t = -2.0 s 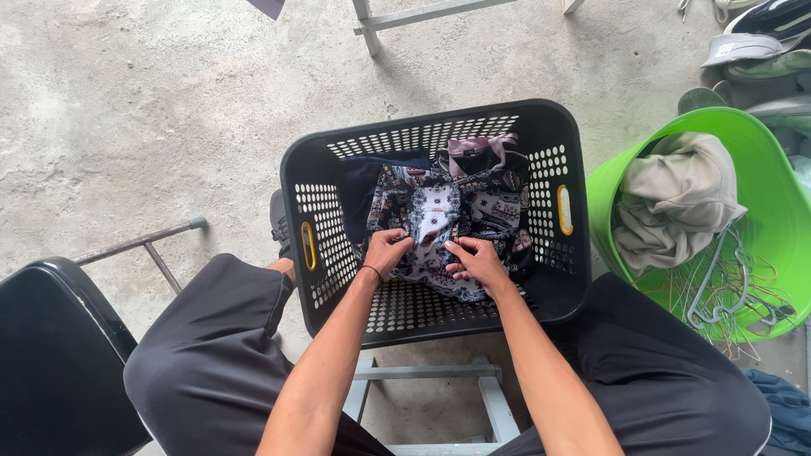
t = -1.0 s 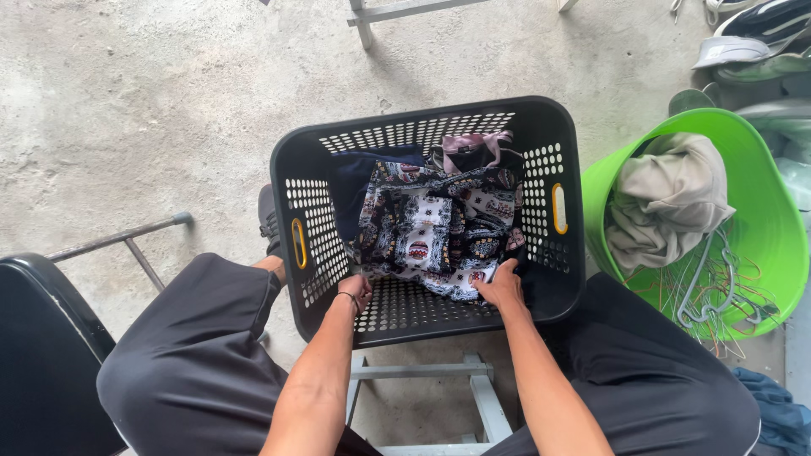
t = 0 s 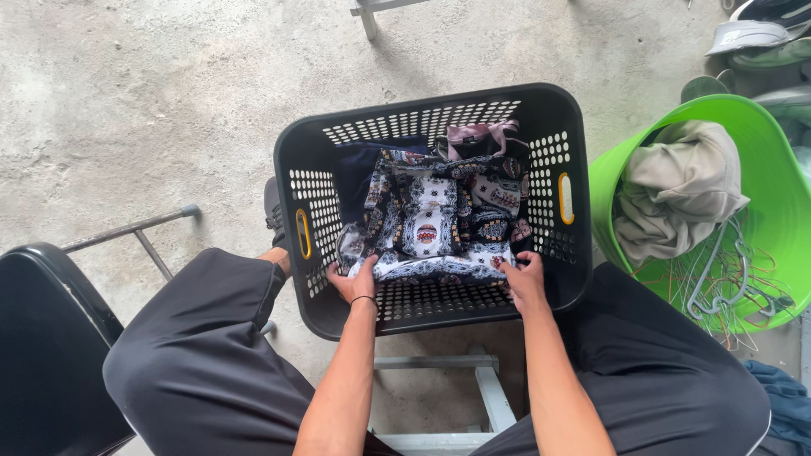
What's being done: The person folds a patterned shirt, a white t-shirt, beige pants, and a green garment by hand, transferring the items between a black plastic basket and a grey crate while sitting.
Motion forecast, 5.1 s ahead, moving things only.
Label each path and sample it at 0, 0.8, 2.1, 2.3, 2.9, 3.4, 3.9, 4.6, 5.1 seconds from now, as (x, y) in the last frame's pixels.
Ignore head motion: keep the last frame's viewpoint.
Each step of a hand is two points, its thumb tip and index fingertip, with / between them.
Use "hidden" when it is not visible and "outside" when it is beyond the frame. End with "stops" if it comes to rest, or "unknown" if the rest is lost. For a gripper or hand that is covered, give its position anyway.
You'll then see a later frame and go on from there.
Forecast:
patterned batik shirt: (433, 222) (438, 216) (445, 176) (442, 178) (445, 177) (441, 183) (448, 190) (488, 237) (482, 204)
left hand: (374, 258)/(334, 262) (366, 246)/(362, 227) (451, 197)/(446, 164) (448, 193)/(442, 162) (450, 216)/(447, 212) (447, 204)/(445, 212) (435, 205)/(439, 207) (451, 214)/(448, 217) (473, 236)/(451, 218)
right hand: (498, 266)/(518, 253) (510, 260)/(504, 242) (457, 197)/(455, 168) (469, 197)/(471, 171) (472, 201)/(481, 170) (476, 239)/(466, 236) (563, 226)/(512, 204) (561, 235)/(509, 223) (505, 242)/(517, 234)

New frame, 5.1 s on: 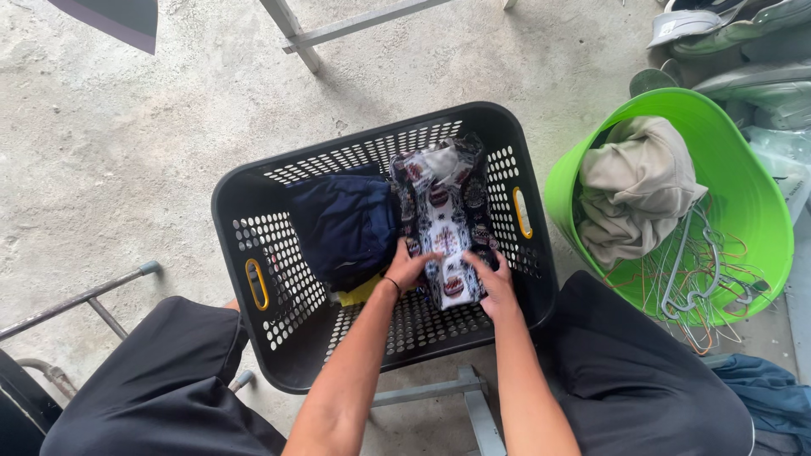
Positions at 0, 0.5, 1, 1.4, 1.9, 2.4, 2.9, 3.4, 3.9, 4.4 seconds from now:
left hand: (438, 255)/(416, 239) (422, 248)/(398, 246) (416, 163)/(394, 169) (410, 154)/(408, 148) (433, 222)/(424, 195) (458, 248)/(442, 182) (451, 282)/(432, 273) (444, 265)/(425, 250) (448, 256)/(455, 217) (446, 248)/(453, 220)
right hand: (469, 258)/(483, 247) (474, 280)/(496, 250) (446, 242)/(439, 217) (441, 252)/(437, 214) (448, 216)/(449, 198) (455, 209)/(453, 171) (472, 269)/(504, 240) (467, 263)/(475, 238) (460, 273)/(453, 241) (457, 289)/(457, 241)

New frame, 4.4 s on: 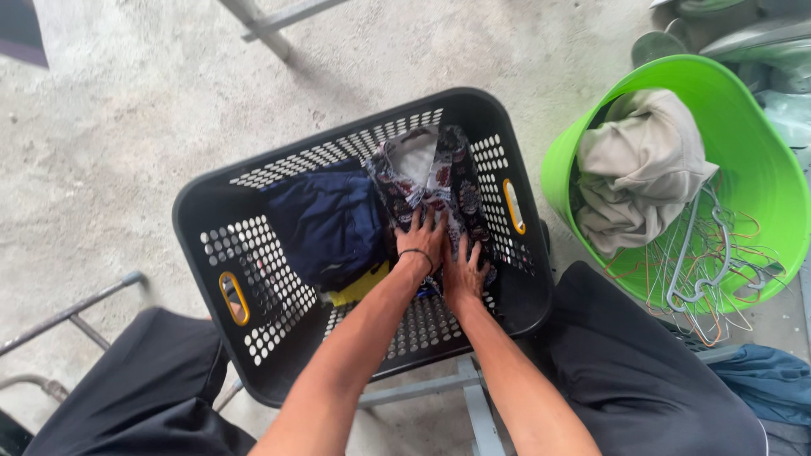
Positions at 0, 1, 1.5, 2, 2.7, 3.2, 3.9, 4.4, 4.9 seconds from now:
patterned batik shirt: (431, 209) (427, 222) (436, 210) (508, 242) stops
white t-shirt: hidden hidden hidden (645, 411) (645, 411) (653, 444) outside outside outside
left hand: (435, 250)/(442, 220) (438, 223)/(451, 185) (437, 234)/(445, 183) (557, 229)/(563, 167) (763, 450)/(778, 433) (641, 439)/(641, 425) outside outside outside/(698, 441)
right hand: (449, 291)/(446, 241) (442, 273)/(442, 242) (437, 273)/(446, 239) (618, 248)/(663, 198) outside/(753, 445) outside outside outside outside

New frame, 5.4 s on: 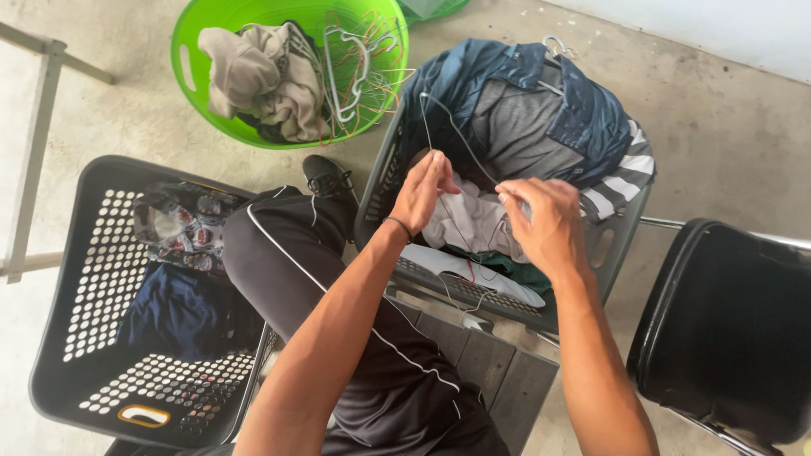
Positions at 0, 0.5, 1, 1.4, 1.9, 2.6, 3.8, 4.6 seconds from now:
white t-shirt: (469, 222) (469, 222) (469, 222) (469, 222) (469, 222) (469, 222) (478, 227) (465, 206)
thin wire hanger: (459, 152) (401, 154) (390, 154) (394, 143) (365, 102) (359, 90) hidden hidden
left hand: (436, 156)/(447, 180) (377, 113)/(363, 137) (349, 116)/(347, 140) (341, 109)/(343, 135) (324, 123)/(333, 137) (356, 134)/(346, 132) (453, 230)/(462, 219) (420, 189)/(427, 177)
right hand: (499, 193)/(500, 187) (464, 139)/(461, 127) (421, 241)/(422, 201) (412, 199)/(398, 212) (360, 132)/(355, 142) (438, 189)/(435, 178) (452, 247)/(483, 210) (517, 198)/(510, 203)

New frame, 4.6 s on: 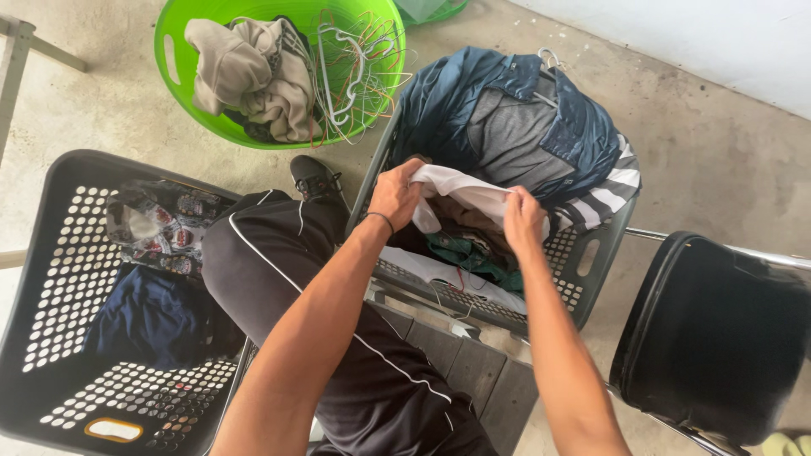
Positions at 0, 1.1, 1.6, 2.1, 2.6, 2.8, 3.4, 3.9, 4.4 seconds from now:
white t-shirt: (466, 199) (467, 197) (437, 203) (56, 348) outside outside outside outside outside
left hand: (418, 181)/(426, 169) (488, 207)/(494, 192) (451, 206)/(464, 193) (57, 332)/(116, 255) outside outside/(47, 396) (41, 441)/(22, 400) (97, 404)/(70, 395) (5, 449)/(10, 443)
right hand: (514, 194)/(506, 199) (483, 240)/(514, 155) (503, 199)/(497, 185) (188, 229)/(148, 181) outside (57, 338)/(59, 322) (73, 453)/(21, 397) (74, 402)/(41, 394) (16, 384)/(49, 374)

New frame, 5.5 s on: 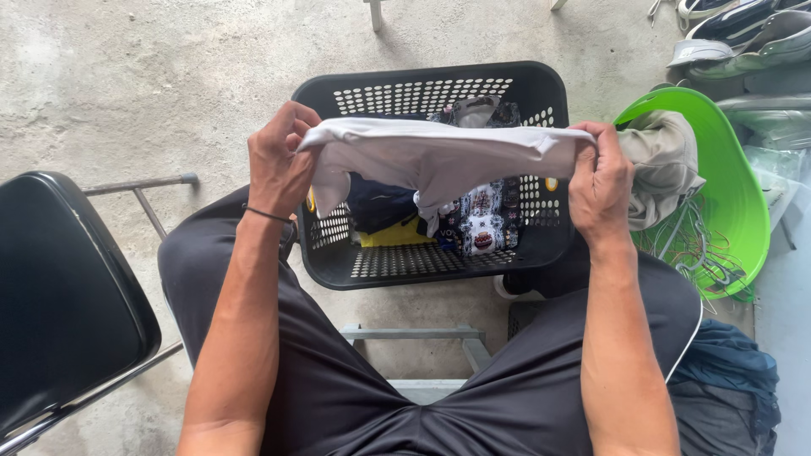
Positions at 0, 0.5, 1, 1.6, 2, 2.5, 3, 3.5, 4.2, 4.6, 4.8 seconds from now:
white t-shirt: (441, 157) (455, 182) (474, 179) (459, 211) (461, 229) (437, 212) (410, 182) (448, 216) (471, 223) (457, 213) (452, 215)
left hand: (332, 127)/(317, 134) (309, 139)/(288, 137) (232, 105)/(229, 97) (291, 205)/(287, 190) (349, 182)/(365, 172) (428, 149)/(453, 138) (407, 100)/(423, 93) (361, 158)/(381, 150) (377, 182)/(394, 192) (362, 170)/(381, 173) (348, 166)/(366, 161)
right hand: (584, 132)/(574, 130) (647, 150)/(643, 138) (784, 133)/(759, 123) (651, 196)/(641, 181) (630, 174)/(628, 161) (377, 227)/(360, 210) (429, 251)/(418, 242) (503, 243)/(500, 222) (569, 207)/(561, 208) (536, 226)/(532, 225) (527, 232)/(521, 235)

